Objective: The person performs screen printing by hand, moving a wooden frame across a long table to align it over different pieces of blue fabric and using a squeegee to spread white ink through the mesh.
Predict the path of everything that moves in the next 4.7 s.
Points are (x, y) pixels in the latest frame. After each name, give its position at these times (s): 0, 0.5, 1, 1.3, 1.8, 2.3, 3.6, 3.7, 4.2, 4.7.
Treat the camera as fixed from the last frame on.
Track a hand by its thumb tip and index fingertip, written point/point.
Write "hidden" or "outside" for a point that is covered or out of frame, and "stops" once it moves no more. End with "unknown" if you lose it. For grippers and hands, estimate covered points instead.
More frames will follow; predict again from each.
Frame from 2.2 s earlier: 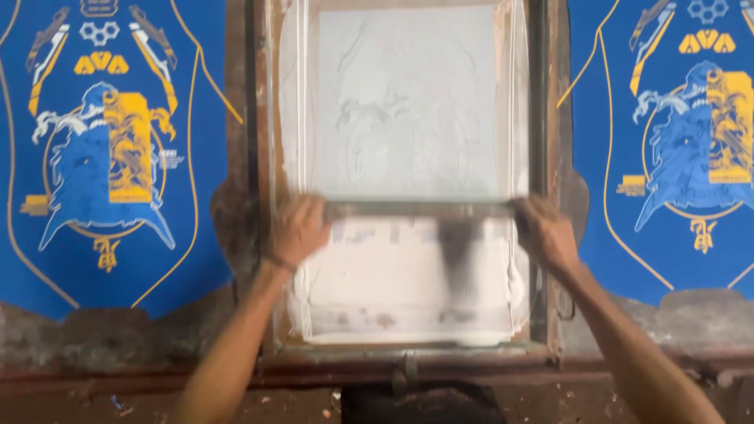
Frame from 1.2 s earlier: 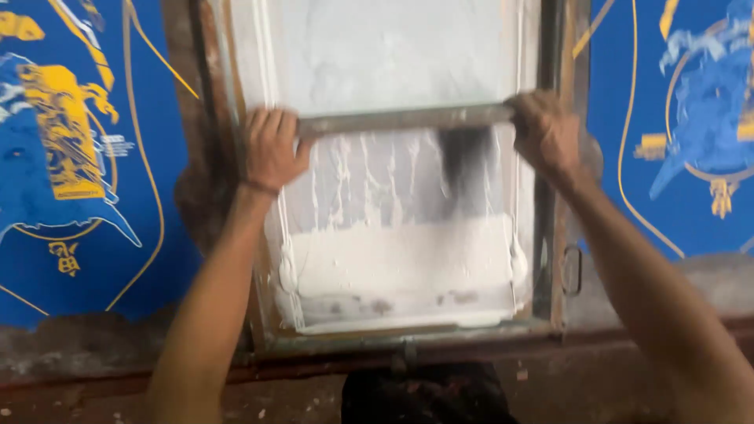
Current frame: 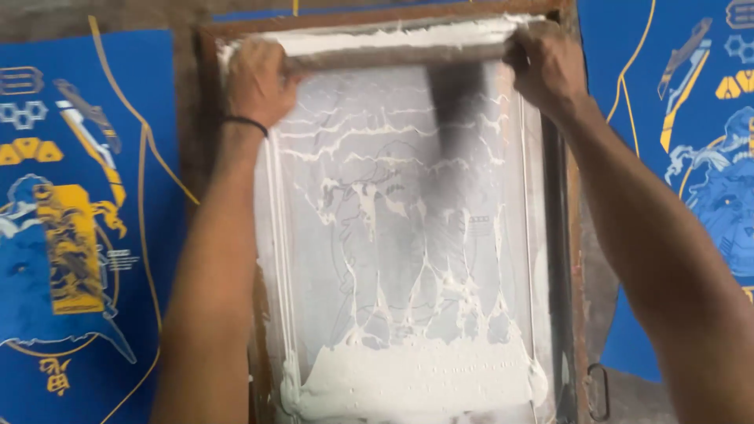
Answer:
wooden screen printing frame: (403, 241) (403, 241) (403, 241) (403, 241) (403, 241) (403, 259) (370, 246) (376, 241) (360, 278) (397, 263)
long wooden squeegee: (398, 57) (406, 320) outside outside outside outside stops
left hand: (302, 75)/(279, 66) (303, 296)/(289, 277) (322, 404)/(310, 390) outside outside (218, 341)/(219, 346) (190, 352)/(191, 356) (199, 343)/(199, 351) (188, 385)/(182, 385) outside
right hand: (509, 55)/(510, 53) (531, 280)/(518, 272) outside/(527, 414) outside outside (580, 368)/(583, 354) (572, 358)/(567, 359) (563, 347)/(563, 345) (549, 358)/(560, 352) outside

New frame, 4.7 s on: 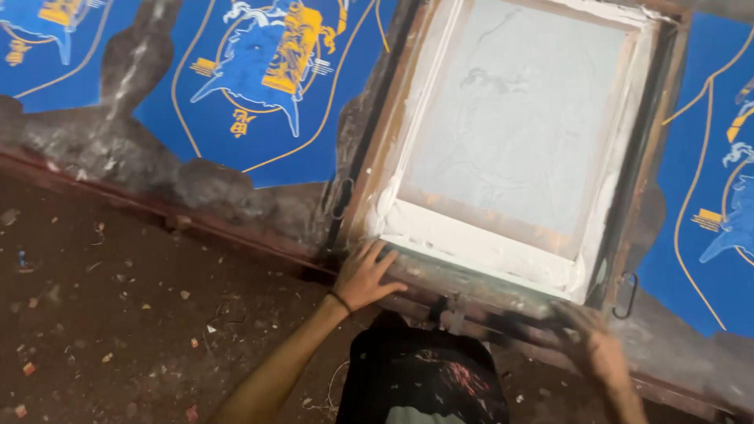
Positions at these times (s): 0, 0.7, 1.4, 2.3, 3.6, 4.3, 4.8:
long wooden squeegee: (471, 289) (489, 220) (496, 202) (543, 1) (521, 51) (510, 85) (468, 248)
left hand: (403, 286)/(393, 252) (403, 207)/(390, 196) (417, 198)/(411, 176) outside (455, 32)/(443, 15) (453, 56)/(441, 43) (402, 225)/(395, 203)
right hand: (556, 325)/(557, 301) (570, 252)/(570, 241) (589, 232)/(582, 217) (629, 24)/(629, 15) (627, 63)/(622, 59) (611, 90)/(605, 85) (583, 273)/(576, 255)

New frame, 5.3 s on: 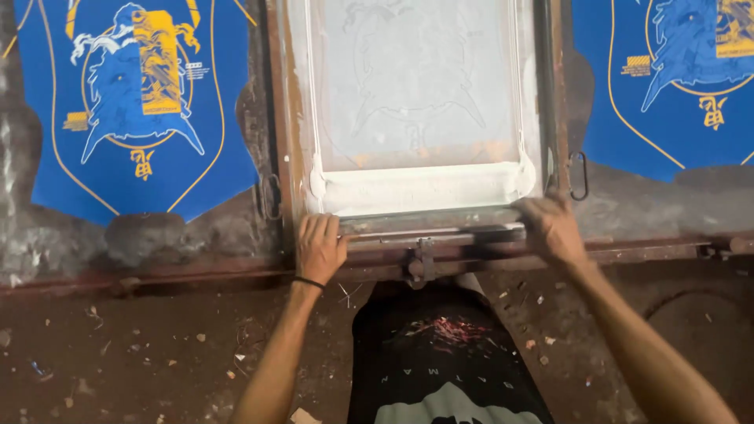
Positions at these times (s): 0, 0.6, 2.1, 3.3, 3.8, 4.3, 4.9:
wooden screen printing frame: (412, 65) (412, 65) (391, 44) (377, 51) (426, 85) stops
long wooden squeegee: (426, 220) (409, 238) (409, 238) (409, 238) (409, 238) (420, 232) (434, 225)
left hand: (349, 234)/(338, 219) (300, 211)/(295, 206) (233, 159)/(235, 174) (228, 160)/(232, 170) (260, 161)/(250, 157) (343, 243)/(343, 233) (353, 244)/(340, 239)
right hand: (526, 211)/(513, 202) (536, 215)/(538, 203) (549, 142)/(545, 155) unknown

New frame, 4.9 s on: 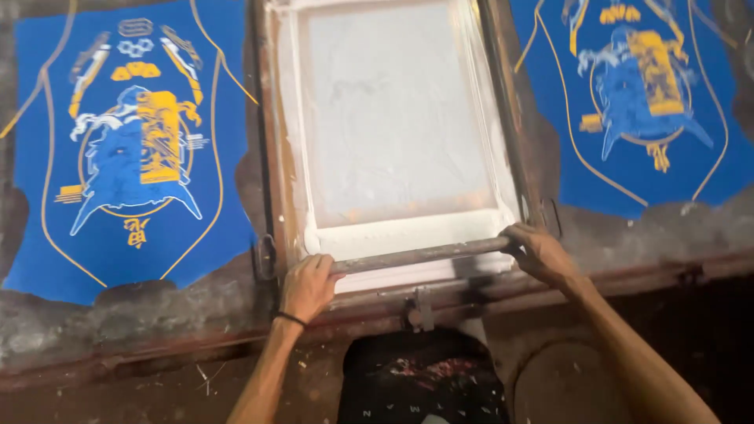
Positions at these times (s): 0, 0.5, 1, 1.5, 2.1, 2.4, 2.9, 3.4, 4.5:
long wooden squeegee: (418, 254) (448, 210) (459, 239) (421, 207) (421, 153) outside outside (414, 156) outside
left hand: (342, 272)/(328, 268) (348, 236)/(335, 229) (348, 266)/(339, 255) (341, 240)/(332, 226) (335, 213)/(330, 191) (332, 43)/(327, 26) (326, 24)/(318, 16) (333, 199)/(324, 180) (331, 23)/(322, 16)
right hand: (511, 250)/(504, 240) (506, 210)/(501, 201) (510, 227)/(501, 218) (509, 226)/(497, 212) (515, 195)/(498, 177) (485, 28)/(479, 21) (472, 16)/(468, 11) (504, 173)/(490, 161) (477, 9)/(476, 5)

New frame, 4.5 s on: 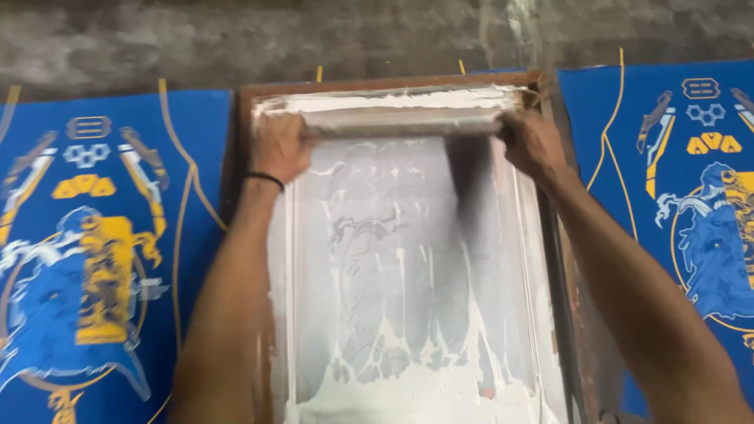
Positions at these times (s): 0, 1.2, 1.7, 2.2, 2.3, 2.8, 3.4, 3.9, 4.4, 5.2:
wooden screen printing frame: (403, 271) (403, 271) (403, 271) (383, 258) (384, 253) (386, 231) (391, 225) (386, 204) (392, 241) (423, 218)
long wooden squeegee: (403, 127) outside outside outside stops
left hand: (311, 139)/(299, 133) outside outside (212, 358)/(205, 361) (213, 344)/(212, 352) (190, 339)/(199, 349) (218, 328)/(222, 335) (209, 296)/(219, 306) (223, 327)/(226, 338) outside
right hand: (500, 128)/(498, 122) outside outside (555, 357)/(565, 340) (557, 342)/(562, 332) (593, 320)/(586, 323) (596, 328)/(592, 333) (578, 315)/(581, 315) (577, 320)/(584, 321) outside

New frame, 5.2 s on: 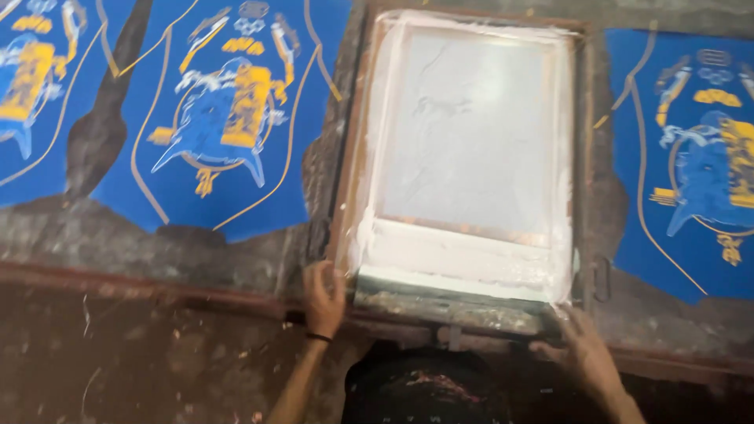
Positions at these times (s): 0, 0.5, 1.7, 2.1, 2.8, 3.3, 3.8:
long wooden squeegee: (454, 309) (465, 286) (488, 237) (489, 261) (490, 21) (485, 126) (483, 201)
left hand: (338, 272)/(328, 261) (385, 284)/(378, 277) (404, 245)/(395, 233) (397, 264)/(394, 246) (420, 32)/(411, 22) (408, 142)/(402, 133) (392, 219)/(395, 201)
right hand: (546, 334)/(557, 301) (550, 300)/(545, 285) (567, 258)/(557, 243) (573, 287)/(563, 270) (554, 46)/(554, 42) (554, 151)/(548, 144) (566, 233)/(555, 217)

